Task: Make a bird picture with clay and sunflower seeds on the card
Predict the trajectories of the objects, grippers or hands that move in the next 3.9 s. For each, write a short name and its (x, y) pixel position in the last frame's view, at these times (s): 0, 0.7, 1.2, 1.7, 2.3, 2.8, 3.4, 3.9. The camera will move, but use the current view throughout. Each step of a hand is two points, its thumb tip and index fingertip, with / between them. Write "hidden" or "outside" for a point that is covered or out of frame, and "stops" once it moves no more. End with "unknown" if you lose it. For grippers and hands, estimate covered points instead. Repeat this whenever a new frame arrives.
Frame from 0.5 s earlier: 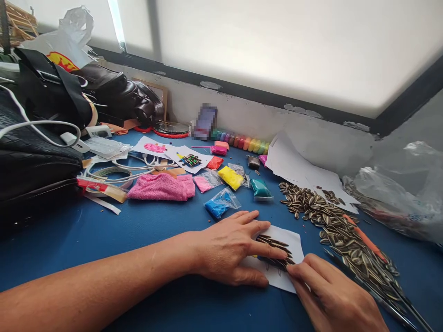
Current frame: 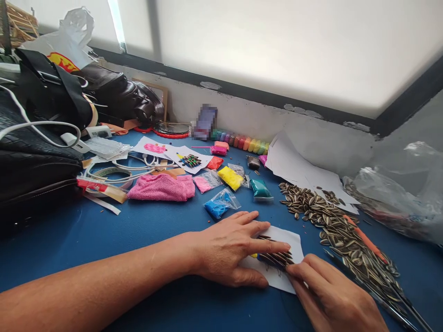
left hand: (266, 289)/(289, 251) (269, 295)/(281, 231) (242, 210)/(261, 205) (250, 221)/(259, 212) (254, 280)/(269, 221) (259, 286)/(272, 225) (260, 291)/(271, 226) (263, 297)/(273, 228)
right hand: (296, 275)/(288, 281) (317, 252)/(309, 243) (309, 251)/(297, 231) (309, 253)/(298, 231) (314, 252)/(300, 232) (331, 243)/(321, 231) (309, 214)/(304, 220) (308, 223)/(306, 228)

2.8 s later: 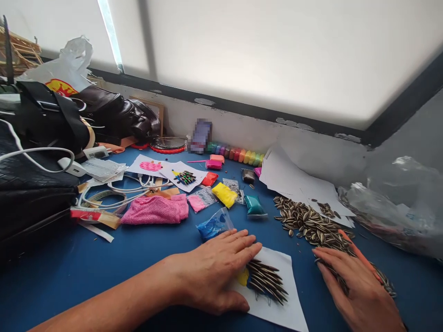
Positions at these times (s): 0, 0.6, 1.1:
left hand: (248, 315)/(263, 246) (249, 322)/(262, 248) (252, 329)/(264, 250)
right hand: (322, 265)/(313, 251) (301, 232)/(297, 237) (300, 243)/(298, 247)

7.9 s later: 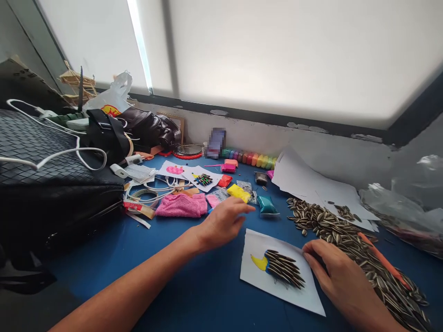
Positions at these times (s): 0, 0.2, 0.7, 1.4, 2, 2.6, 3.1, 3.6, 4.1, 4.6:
bag of yellow clay: (239, 193) (239, 193) (241, 194) (242, 199) (242, 194) (248, 216) (250, 206) stops
left hand: (241, 216)/(253, 211) (231, 205)/(240, 196) (234, 208)/(240, 188) (234, 200)/(243, 198) (240, 200)/(248, 191) (231, 220)/(249, 216) (235, 188)/(237, 184) (246, 184)/(243, 178) (239, 193)/(237, 187) (252, 178)/(247, 174)
right hand: (304, 251)/(303, 258) (308, 252)/(303, 256) (311, 252)/(301, 242) (309, 256)/(301, 247) (311, 256)/(304, 247) (311, 259)/(303, 249) (310, 257)/(303, 249) (311, 256)/(304, 251) (307, 257)/(301, 250) (306, 258)/(301, 252)

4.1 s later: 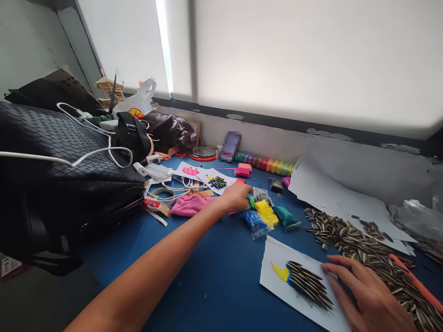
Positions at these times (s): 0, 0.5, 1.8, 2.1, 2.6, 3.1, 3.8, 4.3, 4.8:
bag of black clay: (261, 196) (268, 192) (313, 286) (313, 293) (316, 290) (316, 284) (315, 290) (309, 287) (310, 291)
left hand: (253, 200)/(251, 193) (268, 185)/(262, 181) (342, 288)/(312, 291) (327, 293)/(317, 299) (310, 290)/(327, 291) (317, 311)/(321, 281) (318, 290)/(326, 285) (308, 303)/(322, 274) (349, 291)/(320, 298)
right hand: (331, 277)/(323, 268) (330, 278)/(323, 270) (340, 289)/(325, 302) (327, 306)/(328, 319) (333, 290)/(335, 303) (331, 301)/(312, 286) (319, 298)/(310, 292) (319, 300)/(306, 286) (324, 300)/(313, 282)

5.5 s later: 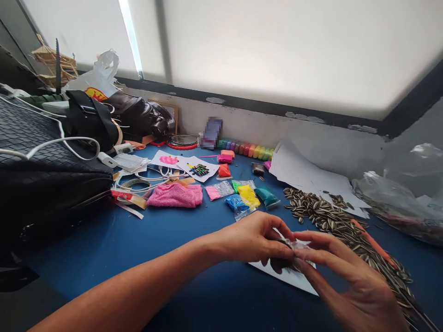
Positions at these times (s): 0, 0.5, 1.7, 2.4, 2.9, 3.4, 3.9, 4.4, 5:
bag of black clay: (284, 255) (282, 255) (250, 212) (242, 211) stops
tiny piece of black clay: hidden hidden (300, 263) hidden hidden hidden hidden hidden (298, 252)
left hand: (313, 261)/(298, 249) (304, 257)/(297, 249) (253, 205)/(244, 211) (318, 254)/(330, 273) (313, 226)/(284, 249) (316, 255)/(317, 280) (315, 229)/(331, 273) (324, 267)/(321, 275) (301, 250)/(284, 254)
right hand: (296, 263)/(290, 252) (296, 264)/(289, 251) (306, 265)/(301, 270) (311, 260)/(303, 247) (309, 256)/(303, 236) (304, 256)/(301, 233) (301, 261)/(300, 229) (308, 258)/(305, 230) (301, 260)/(301, 256)

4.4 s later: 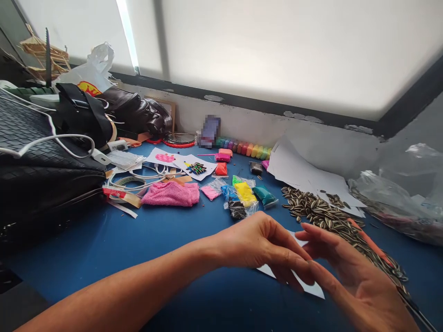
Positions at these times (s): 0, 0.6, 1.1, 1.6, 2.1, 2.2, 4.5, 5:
tiny piece of black clay: hidden (297, 251) (290, 238) (271, 245) (264, 241) (264, 241) (265, 246) (265, 246)
left hand: (325, 267)/(321, 275) (300, 249)/(282, 253) (293, 232)/(287, 252) (257, 243)/(264, 228) (249, 258)/(251, 241) (249, 259)/(250, 242) (249, 216)/(253, 213) (237, 214)/(239, 207)
right hand: (307, 257)/(303, 229) (300, 259)/(300, 255) (292, 241)/(289, 240) (272, 245)/(274, 251) (266, 241)/(269, 251) (265, 240)/(270, 251) unknown

